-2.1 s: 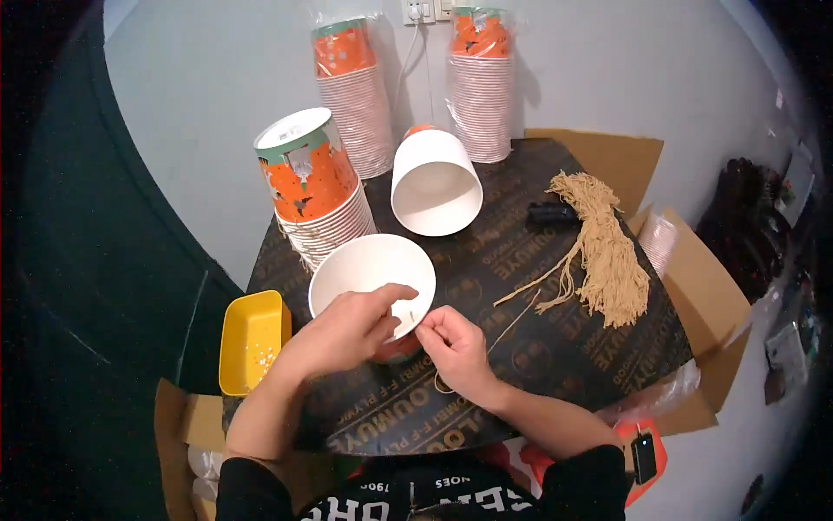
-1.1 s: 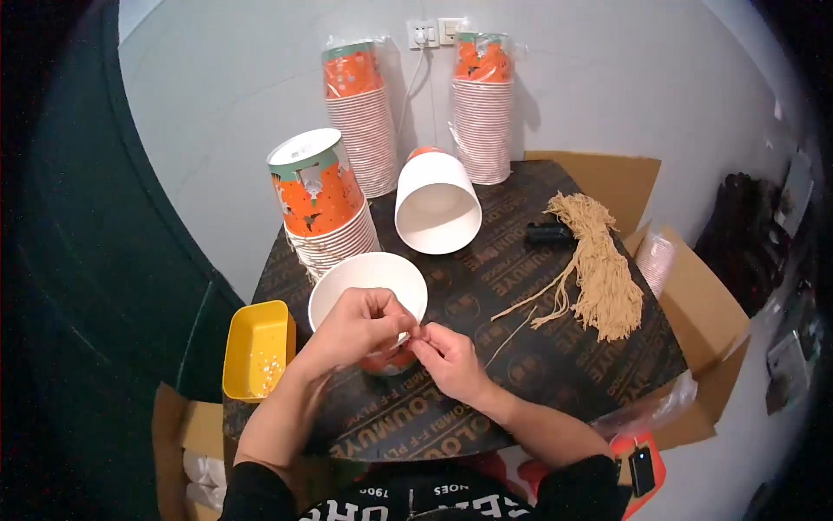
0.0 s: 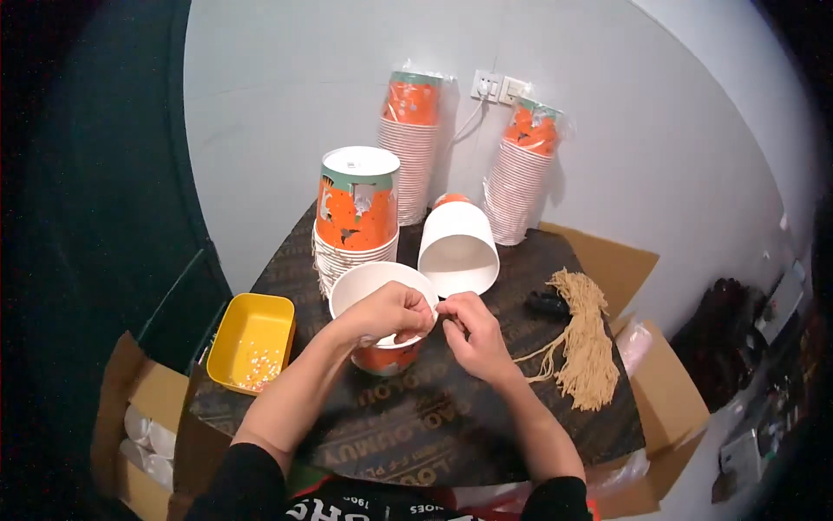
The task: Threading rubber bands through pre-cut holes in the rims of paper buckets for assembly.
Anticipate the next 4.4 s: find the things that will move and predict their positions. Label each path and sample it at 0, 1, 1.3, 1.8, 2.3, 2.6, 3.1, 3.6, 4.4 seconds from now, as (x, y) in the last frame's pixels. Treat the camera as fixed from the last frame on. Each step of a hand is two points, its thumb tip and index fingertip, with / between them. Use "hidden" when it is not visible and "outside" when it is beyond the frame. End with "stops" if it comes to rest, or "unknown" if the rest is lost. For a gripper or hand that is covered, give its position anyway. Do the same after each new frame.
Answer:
orange printed paper bucket: (383, 317) (389, 311) (390, 313) (395, 307) (404, 303) (405, 303) (407, 304) (400, 302) (406, 310)
left hand: (430, 325)/(425, 327) (431, 321)/(427, 321) (434, 331)/(430, 326) (430, 318)/(427, 312) (431, 316)/(427, 308) (432, 317)/(430, 310) (435, 319)/(430, 314) (419, 301)/(415, 301) (432, 326)/(428, 322)
right hand: (450, 323)/(443, 310) (443, 328)/(443, 325) (448, 325)/(444, 312) (447, 324)/(442, 305) (452, 321)/(444, 301) (451, 319)/(444, 316) (446, 322)/(449, 321) (437, 339)/(439, 336) (449, 320)/(451, 319)

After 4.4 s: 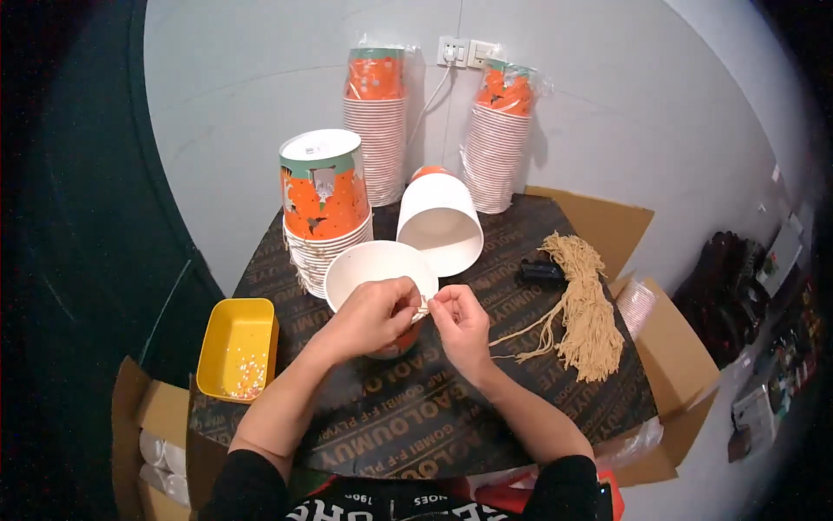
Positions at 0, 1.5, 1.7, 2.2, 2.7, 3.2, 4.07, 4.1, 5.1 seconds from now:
orange printed paper bucket: (383, 297) (386, 295) (384, 296) (387, 297) (400, 317) (413, 367) (367, 297) stops
tan string: (426, 311) (441, 344) (447, 332) (461, 326) (457, 354) (459, 310) (435, 270) (435, 271) (363, 289)
left hand: (412, 311)/(407, 308) (414, 310)/(412, 307) (411, 308)/(408, 306) (407, 311)/(402, 311) (390, 281)/(390, 283) (398, 315)/(378, 321) (424, 314)/(407, 309) (431, 321)/(413, 313) (412, 317)/(407, 327)
right hand: (431, 302)/(433, 301) (429, 301)/(422, 307) (450, 289)/(442, 291) (465, 278)/(466, 280) (447, 297)/(447, 311) (458, 290)/(455, 309) (520, 262)/(499, 278) (520, 263)/(498, 280) (423, 316)/(413, 310)

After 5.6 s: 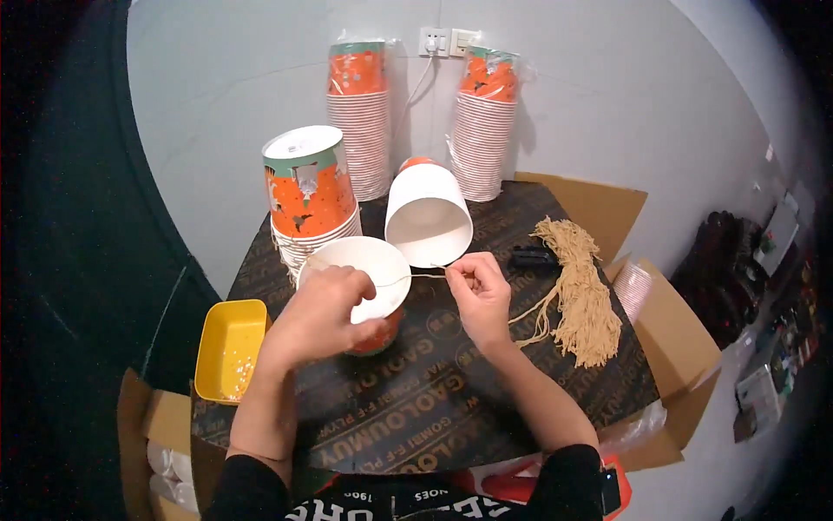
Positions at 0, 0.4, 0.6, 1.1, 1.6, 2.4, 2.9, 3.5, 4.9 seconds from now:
tan string: (410, 275) (403, 273) (400, 270) (403, 270) (403, 271) (407, 277) (407, 278) (403, 279) (395, 288)
left hand: (377, 310)/(364, 296) (369, 314)/(366, 309) (358, 308)/(360, 302) (357, 310)/(359, 301) (361, 312)/(364, 305) (367, 316)/(367, 311) (368, 317)/(369, 314) (369, 332)/(372, 325) (373, 293)/(373, 306)
right hand: (449, 273)/(449, 274) (435, 291)/(439, 288) (425, 304)/(431, 302) (422, 304)/(427, 306) (421, 307)/(428, 306) (415, 315)/(419, 311) (416, 313)/(419, 308) (414, 311)/(419, 301) (405, 323)/(410, 315)

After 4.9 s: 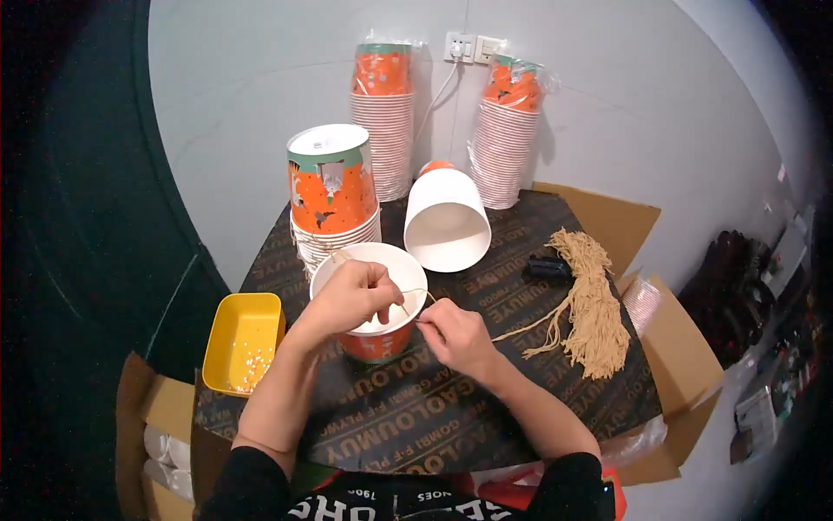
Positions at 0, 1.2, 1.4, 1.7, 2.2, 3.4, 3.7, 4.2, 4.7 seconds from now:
orange printed paper bucket: (371, 301) (391, 308) (387, 307) (384, 304) (385, 303) (390, 298) (390, 298) (394, 297) (388, 299)
tan string: (413, 290) (429, 306) (428, 309) (426, 307) (422, 308) (428, 303) (430, 306) (430, 307) (423, 304)
left hand: (391, 293)/(390, 307) (430, 323)/(425, 327) (426, 314)/(421, 317) (426, 313)/(421, 316) (420, 311)/(415, 309) (426, 307)/(421, 298) (425, 307)/(419, 298) (429, 307)/(418, 300) (413, 297)/(405, 301)
right hand: (420, 325)/(425, 317) (446, 305)/(443, 299) (444, 305)/(444, 301) (435, 310)/(437, 308) (432, 316)/(436, 315) (436, 310)/(432, 303) (435, 306)/(433, 300) (436, 309)/(435, 304) (435, 306)/(432, 307)

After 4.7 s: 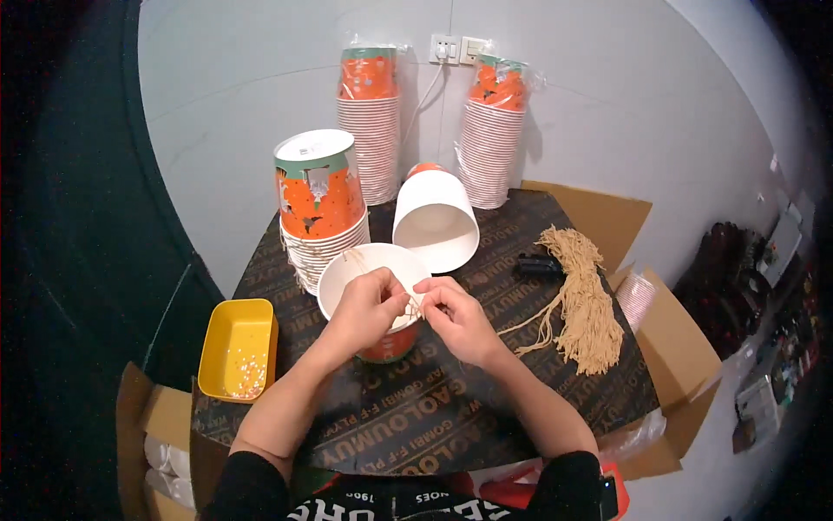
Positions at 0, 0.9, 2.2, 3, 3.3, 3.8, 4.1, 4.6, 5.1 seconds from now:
orange printed paper bucket: (377, 301) (364, 299) (359, 297) (366, 299) (371, 301) stops
left hand: (403, 298)/(395, 302) (388, 286)/(381, 295) (400, 301)/(396, 301) (405, 303)/(399, 302) (398, 318)/(394, 314) (402, 318)/(398, 313) (399, 305)/(394, 305) (400, 309)/(395, 308) (402, 314)/(399, 314)

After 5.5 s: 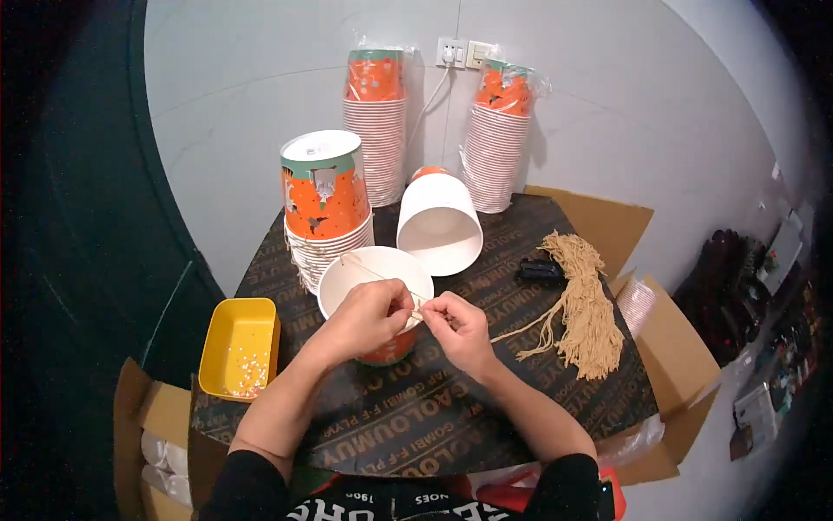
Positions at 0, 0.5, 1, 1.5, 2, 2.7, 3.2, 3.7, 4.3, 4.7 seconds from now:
orange printed paper bucket: (377, 302) (378, 302) (378, 302) (381, 302) (382, 303) (383, 308) (383, 308) (400, 302) (190, 166) (229, 119)
tan string: (415, 297) (416, 297) (415, 303) (416, 297) (419, 281) (416, 277) (365, 280) (394, 251) (243, 173) hidden
left hand: (404, 312)/(401, 311) (405, 313)/(402, 312) (409, 310)/(406, 308) (416, 317)/(412, 314) (412, 325)/(409, 325) (405, 324)/(400, 321) (334, 317)/(322, 344) (345, 298)/(340, 315) (207, 139)/(205, 142) (277, 126)/(272, 124)
right hand: (424, 313)/(425, 311) (423, 312)/(424, 310) (421, 312)/(419, 316) (429, 303)/(423, 311) (447, 288)/(441, 287) (448, 290)/(444, 284) (481, 310)/(473, 307) (481, 322)/(476, 323) (473, 332)/(467, 331) (469, 340)/(464, 340)

